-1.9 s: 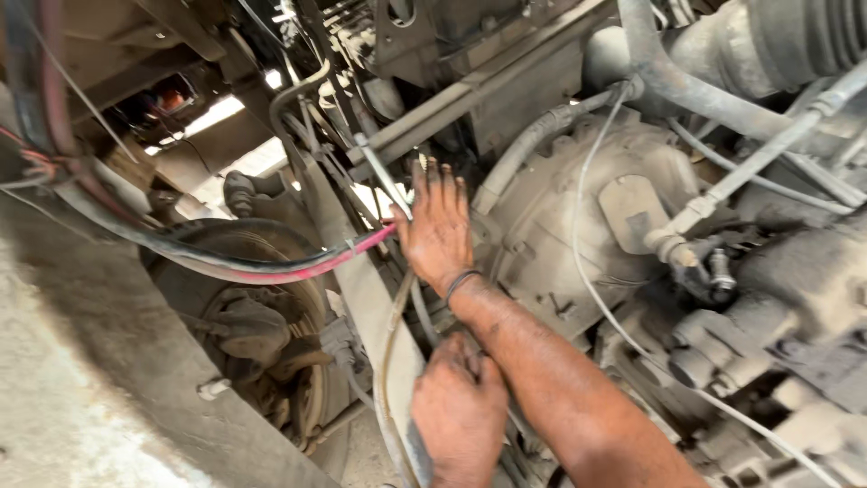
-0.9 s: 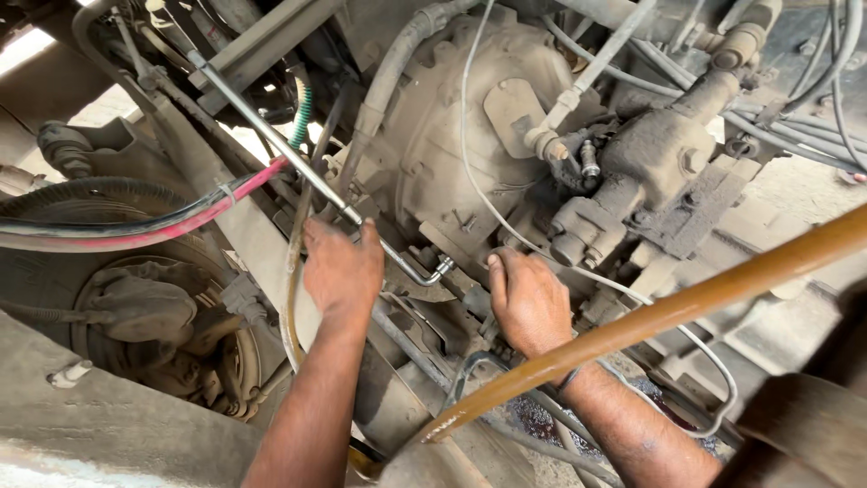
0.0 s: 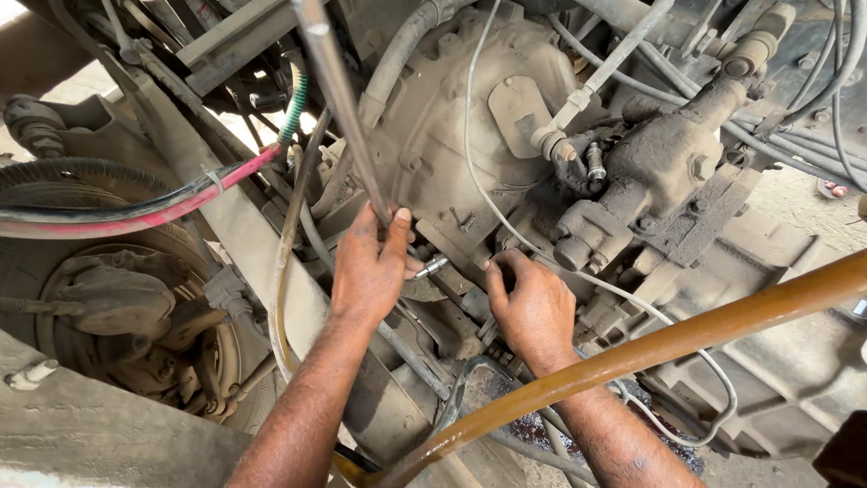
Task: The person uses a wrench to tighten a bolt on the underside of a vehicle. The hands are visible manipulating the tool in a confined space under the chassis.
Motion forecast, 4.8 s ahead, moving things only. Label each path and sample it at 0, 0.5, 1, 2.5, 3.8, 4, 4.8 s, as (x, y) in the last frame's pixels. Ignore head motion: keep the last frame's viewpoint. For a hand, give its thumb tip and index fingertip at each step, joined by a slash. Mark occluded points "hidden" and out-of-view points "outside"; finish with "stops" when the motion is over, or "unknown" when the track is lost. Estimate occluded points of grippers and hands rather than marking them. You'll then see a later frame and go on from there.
long steel L-shaped socket wrench: (358, 149) (513, 361) (468, 273) (474, 287) (449, 355) (439, 331) (463, 300)
left hand: (408, 210)/(404, 218) (463, 318)/(466, 313) (460, 282)/(445, 284) (456, 273)/(452, 270) (476, 323)/(446, 331) (465, 299)/(451, 287) (432, 302)/(409, 291)
right hand: (489, 266)/(497, 264) (488, 266)/(497, 265) (494, 276)/(496, 262) (480, 268)/(493, 265) (490, 266)/(498, 267) (492, 267)/(500, 267) (435, 242)/(436, 204)

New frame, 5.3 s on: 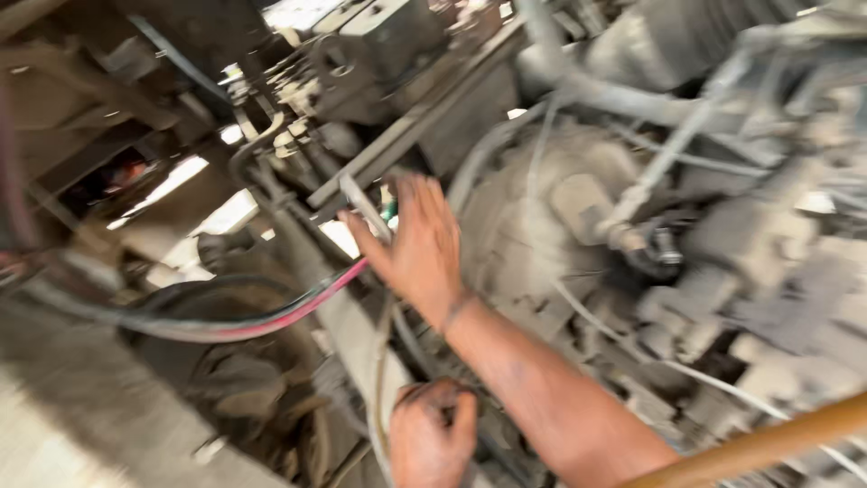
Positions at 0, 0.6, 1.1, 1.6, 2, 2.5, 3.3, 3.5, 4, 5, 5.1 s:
long steel L-shaped socket wrench: (379, 230) (394, 262) (402, 293) (394, 287) (419, 265) (611, 373) (612, 442) (585, 445) (558, 386) (561, 384) (553, 374)
left hand: (466, 392)/(452, 412) (456, 390)/(443, 408) (465, 384)/(451, 404) (423, 291)/(429, 299) (457, 299)/(450, 298) (554, 363)/(541, 354) (562, 420)/(545, 414) (554, 417)/(534, 418) (547, 383)/(530, 382) (521, 398)/(512, 390) (519, 395)/(510, 390)
right hand: (359, 221)/(392, 184) (408, 284)/(420, 251) (556, 346)/(566, 345) (564, 348)/(571, 345) (567, 345)/(575, 343) (561, 345)/(575, 344) (564, 342)/(573, 346) (564, 344)/(573, 346) (563, 346)/(574, 347) (517, 352)/(521, 312) (504, 308)/(504, 283)

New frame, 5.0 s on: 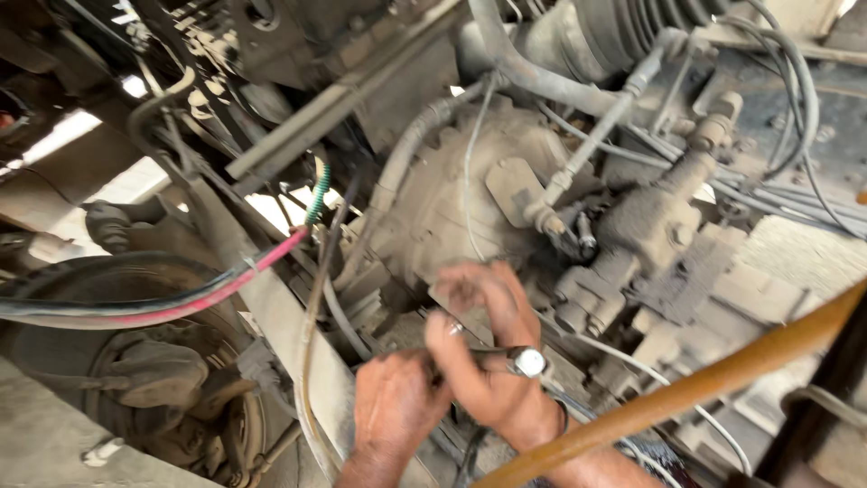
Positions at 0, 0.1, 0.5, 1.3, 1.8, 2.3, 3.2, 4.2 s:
long steel L-shaped socket wrench: (485, 361) (479, 352) (290, 181) (318, 225) (313, 245) (331, 230) (385, 231) (563, 413)
left hand: (451, 372)/(444, 365) (450, 370)/(442, 365) (403, 333)/(401, 349) (427, 351)/(402, 349) (423, 358)/(403, 360) (426, 344)/(401, 360) (427, 347)/(402, 349) (451, 380)/(459, 359)
right hand: (445, 332)/(451, 293) (434, 289)/(434, 264) (261, 175)/(321, 115) (323, 235)/(343, 250) (311, 253)/(322, 255) (328, 234)/(339, 250) (377, 228)/(370, 230) (505, 403)/(499, 395)

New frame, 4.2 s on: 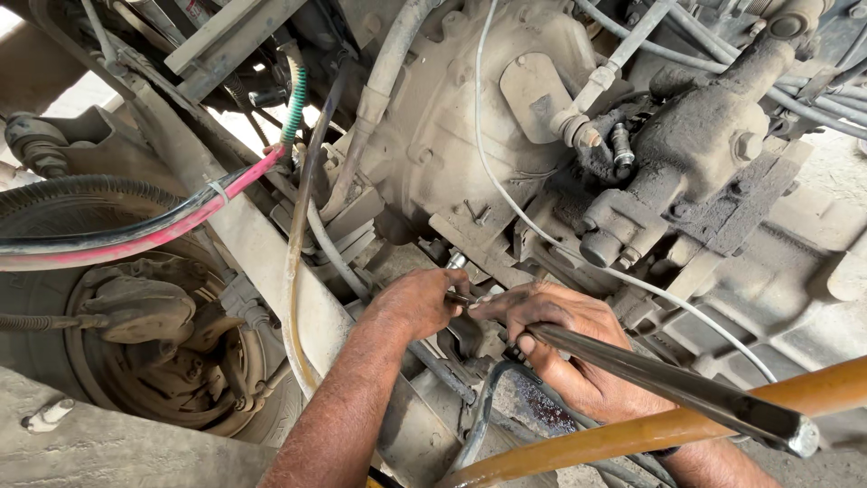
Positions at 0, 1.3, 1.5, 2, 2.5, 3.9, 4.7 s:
long steel L-shaped socket wrench: (596, 355) (540, 358) (506, 342) (434, 230) (271, 123) (410, 135) (529, 259)
left hand: (456, 314)/(464, 292) (448, 313)/(458, 289) (450, 305)/(456, 287) (450, 284)/(450, 255) (421, 279)/(412, 255) (449, 264)/(436, 264) (449, 297)/(445, 286)
right hand: (526, 343)/(519, 335) (456, 324)/(467, 315) (431, 300)/(449, 302) (392, 215)/(396, 212) (261, 140)/(300, 145) (404, 158)/(392, 176) (476, 286)/(465, 281)

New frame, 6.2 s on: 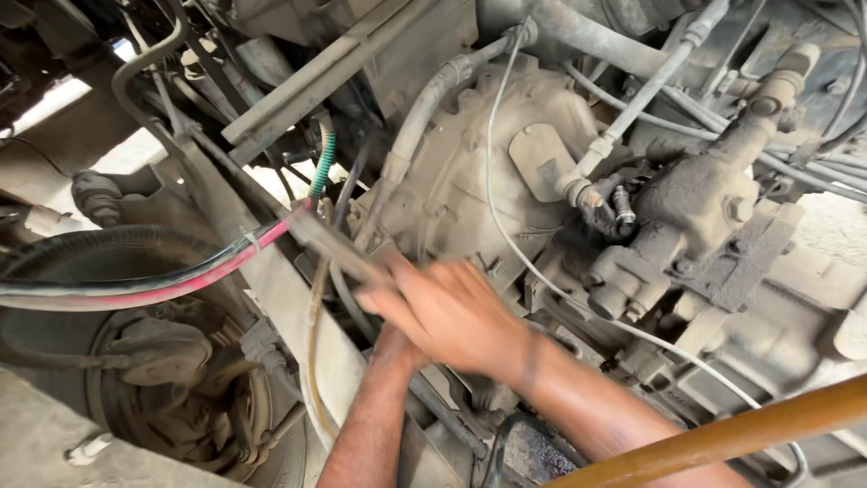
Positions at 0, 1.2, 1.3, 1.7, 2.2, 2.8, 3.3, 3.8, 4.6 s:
long steel L-shaped socket wrench: (363, 268) (306, 199) (334, 176) (365, 195) (458, 205) (552, 278) (594, 405) (545, 383) (317, 191)
left hand: (455, 330)/(449, 284) (429, 282)/(413, 267) (427, 278)/(411, 268) (406, 266)/(396, 267) (467, 303)/(458, 309) (487, 340)/(482, 330) (492, 371)/(496, 348) (487, 361)/(478, 328) (418, 276)/(422, 277)
right hand: (377, 300)/(389, 279) (294, 203)/(333, 227) (309, 190)/(343, 213) (332, 175)/(346, 181) (442, 240)/(445, 270) (496, 309)/(490, 306) (517, 385)/(513, 365) (467, 360)/(480, 341) (297, 208)/(331, 221)

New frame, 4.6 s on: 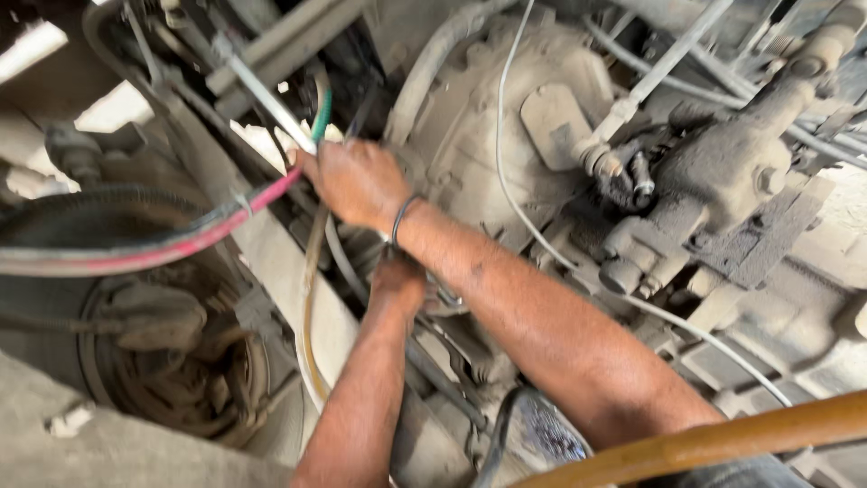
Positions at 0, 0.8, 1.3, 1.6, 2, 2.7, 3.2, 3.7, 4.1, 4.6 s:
long steel L-shaped socket wrench: (312, 152) (287, 181) (458, 155) (527, 193) (543, 210) (544, 309) (309, 171) (291, 184) (355, 149) (503, 162)
left hand: (419, 246)/(422, 246) (408, 240)/(407, 247) (468, 262)/(464, 261) (480, 296)/(470, 299) (485, 305)/(475, 293) (492, 332)/(489, 295) (415, 242)/(414, 248) (412, 250)/(406, 261) (425, 243)/(429, 245) (477, 270)/(464, 268)
right hand: (291, 169)/(327, 186) (279, 178)/(305, 180) (443, 169)/(442, 199) (490, 239)/(479, 249) (501, 263)/(488, 268) (482, 313)/(482, 305) (283, 168)/(323, 184) (284, 184)/(311, 178) (344, 154)/(360, 173) (477, 193)/(465, 207)

